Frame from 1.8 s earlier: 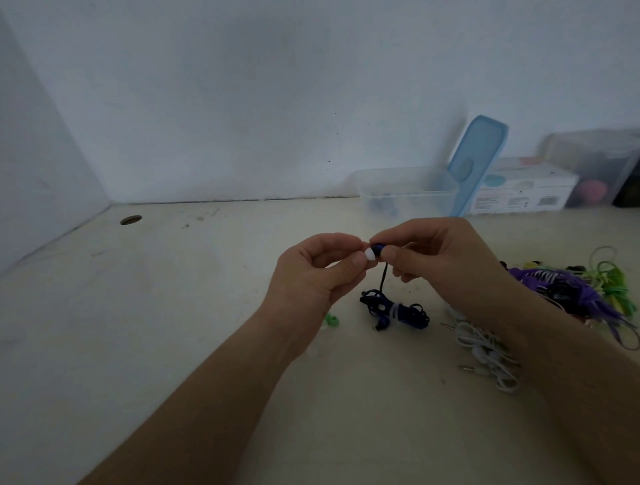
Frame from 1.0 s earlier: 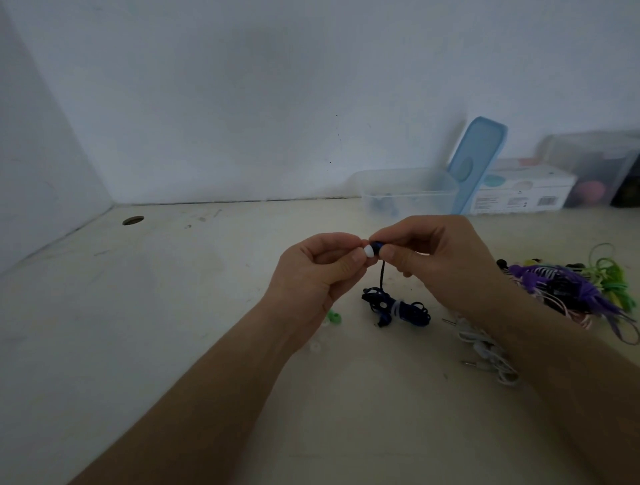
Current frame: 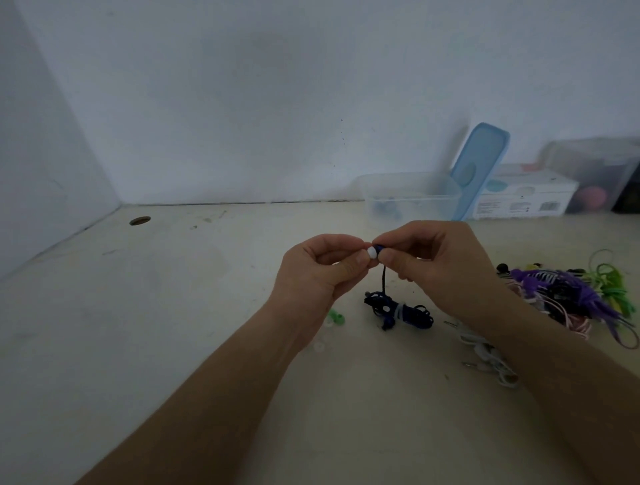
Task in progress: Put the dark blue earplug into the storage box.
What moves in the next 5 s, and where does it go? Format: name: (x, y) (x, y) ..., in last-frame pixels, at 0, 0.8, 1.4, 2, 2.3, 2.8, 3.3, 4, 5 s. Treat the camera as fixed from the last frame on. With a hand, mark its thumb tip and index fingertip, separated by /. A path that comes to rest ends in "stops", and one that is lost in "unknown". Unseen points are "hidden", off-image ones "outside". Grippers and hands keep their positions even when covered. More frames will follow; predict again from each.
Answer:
dark blue earphones: (398, 311) (399, 312) (399, 312) (399, 314) (399, 315) (406, 307) (398, 295) (383, 298) (380, 298)
white silicone ear tip: (372, 252) (372, 251) (372, 253) (373, 256) (373, 254) (403, 237) (415, 249) hidden hidden
left hand: (369, 255)/(366, 244) (369, 254)/(365, 244) (371, 255)/(366, 243) (367, 260)/(367, 248) (368, 254)/(364, 246) (401, 314)/(378, 304) (377, 284)/(370, 280) (354, 264)/(360, 249) (323, 298)/(339, 298)
right hand: (380, 252)/(373, 242) (379, 251)/(372, 244) (379, 253)/(373, 244) (380, 258)/(368, 246) (380, 258)/(366, 239) (395, 253)/(399, 241) (408, 262)/(408, 251) (413, 250)/(394, 249) (380, 249)/(372, 245)

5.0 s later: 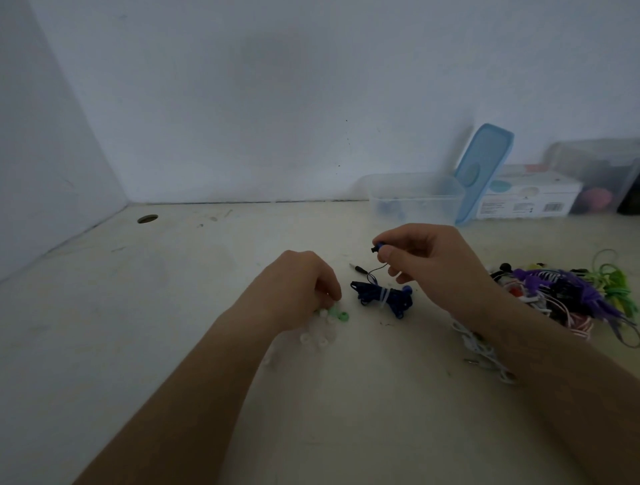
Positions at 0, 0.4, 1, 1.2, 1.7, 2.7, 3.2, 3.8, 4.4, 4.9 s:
green silicone ear tip: hidden hidden hidden (328, 283) (349, 269) (354, 299) stops
left hand: (327, 295)/(342, 295) (331, 279)/(337, 283) (332, 293)/(338, 286) (325, 288)/(336, 276) (346, 276)/(350, 256) (320, 279)/(340, 279) (356, 259)/(360, 234) (361, 257)/(360, 230) stops

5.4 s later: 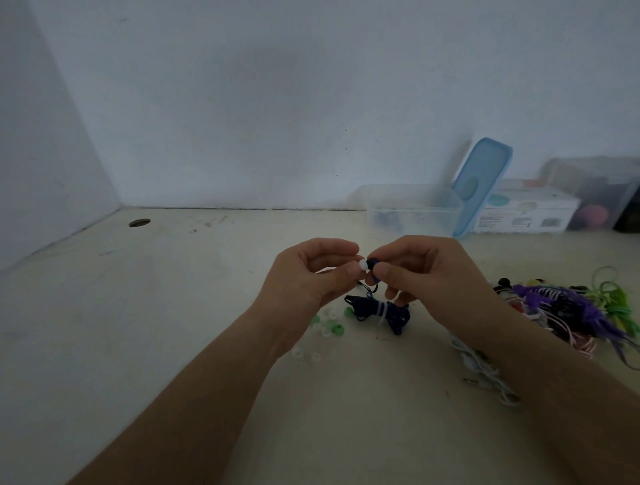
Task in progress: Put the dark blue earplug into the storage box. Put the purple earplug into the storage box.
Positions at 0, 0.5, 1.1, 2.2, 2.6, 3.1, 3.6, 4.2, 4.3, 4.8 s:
dark blue earphones: (380, 310) (380, 309) (380, 309) (380, 309) (386, 305) (409, 184) (409, 185) (398, 219) stops
white silicone ear tip: (363, 265) (365, 272) (364, 275) (345, 265) (357, 280) hidden hidden hidden hidden hidden
left hand: (363, 268)/(357, 248) (363, 274)/(360, 259) (364, 276)/(359, 261) (345, 260)/(363, 252) (356, 278)/(363, 270) (356, 193)/(359, 182) (392, 182)/(390, 179) (438, 244)/(442, 249) (460, 268)/(466, 271) (550, 324)/(529, 301)
right hand: (378, 266)/(370, 262) (375, 273)/(369, 267) (369, 276)/(365, 268) (388, 265)/(382, 257) (385, 318)/(383, 303) (404, 200)/(413, 191) (413, 187)/(421, 172) (496, 216)/(488, 220) (512, 244)/(501, 245) (561, 314)/(555, 283)

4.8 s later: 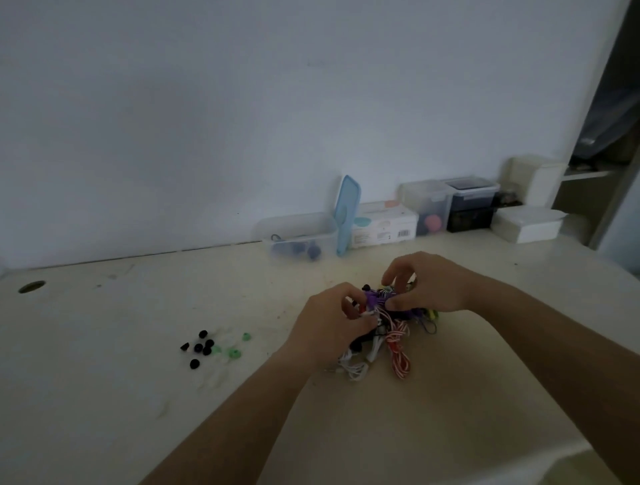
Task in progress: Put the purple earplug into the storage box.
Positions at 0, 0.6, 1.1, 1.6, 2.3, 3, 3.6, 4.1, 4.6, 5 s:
purple earphones: (385, 300) (394, 275) (330, 269) (278, 320) (280, 323) (286, 311) (275, 326) (266, 328) stops
white silicone ear tip: hidden hidden hidden hidden hidden hidden (243, 306) (247, 300) (251, 297) (251, 295)
left hand: (378, 316)/(366, 302) (375, 317)/(363, 308) (304, 296)/(306, 278) (238, 317)/(240, 306) (228, 301)/(229, 293) (236, 332)/(241, 331) (239, 303)/(241, 299) (245, 306)/(248, 289) stops
right hand: (384, 308)/(383, 285) (396, 274)/(392, 261) (330, 271)/(325, 259) (272, 317)/(265, 305) (268, 279)/(262, 284) (274, 276)/(266, 278) (269, 301)/(255, 291) (262, 299)/(256, 288) (266, 294)/(258, 283) (263, 294)/(255, 283)

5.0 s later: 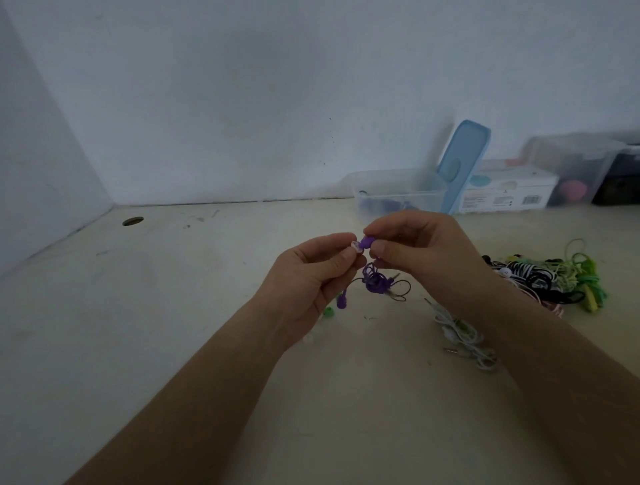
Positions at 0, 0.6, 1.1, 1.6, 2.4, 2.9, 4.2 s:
white silicone ear tip: (356, 246) (360, 249) (357, 250) (358, 252) (360, 250) (361, 250) (380, 269)
left hand: (352, 257)/(357, 240) (352, 257)/(359, 241) (353, 257)/(357, 243) (352, 259)/(358, 244) (354, 255)/(359, 241) (353, 255)/(359, 242) (351, 274)/(363, 254)
right hand: (373, 246)/(367, 230) (374, 246)/(367, 230) (369, 249)/(362, 233) (371, 252)/(362, 235) (371, 248)/(363, 232) (371, 250)/(362, 234) (383, 259)/(374, 264)

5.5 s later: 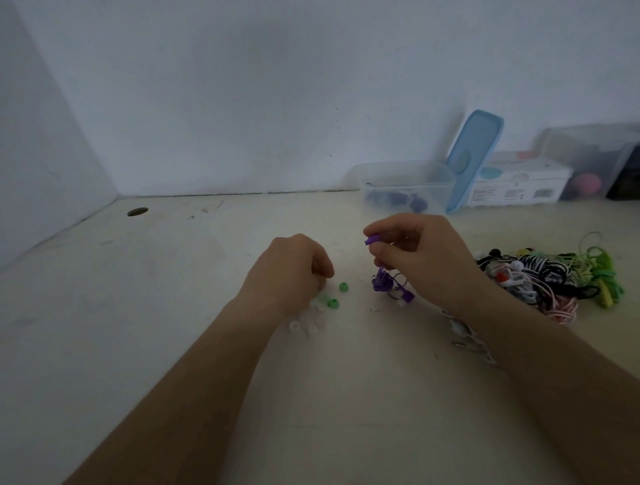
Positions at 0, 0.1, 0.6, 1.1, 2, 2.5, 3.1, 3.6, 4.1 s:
white silicone ear tip: hidden (327, 260) (358, 241) (359, 242) (363, 246) (362, 241) (362, 244) stops
left hand: (322, 273)/(334, 270) (328, 258)/(336, 252) (353, 249)/(358, 231) (355, 252)/(358, 232) (362, 252)/(362, 238) (358, 247)/(360, 233) (360, 248)/(359, 235) (358, 252)/(360, 240) (360, 254)/(359, 242)

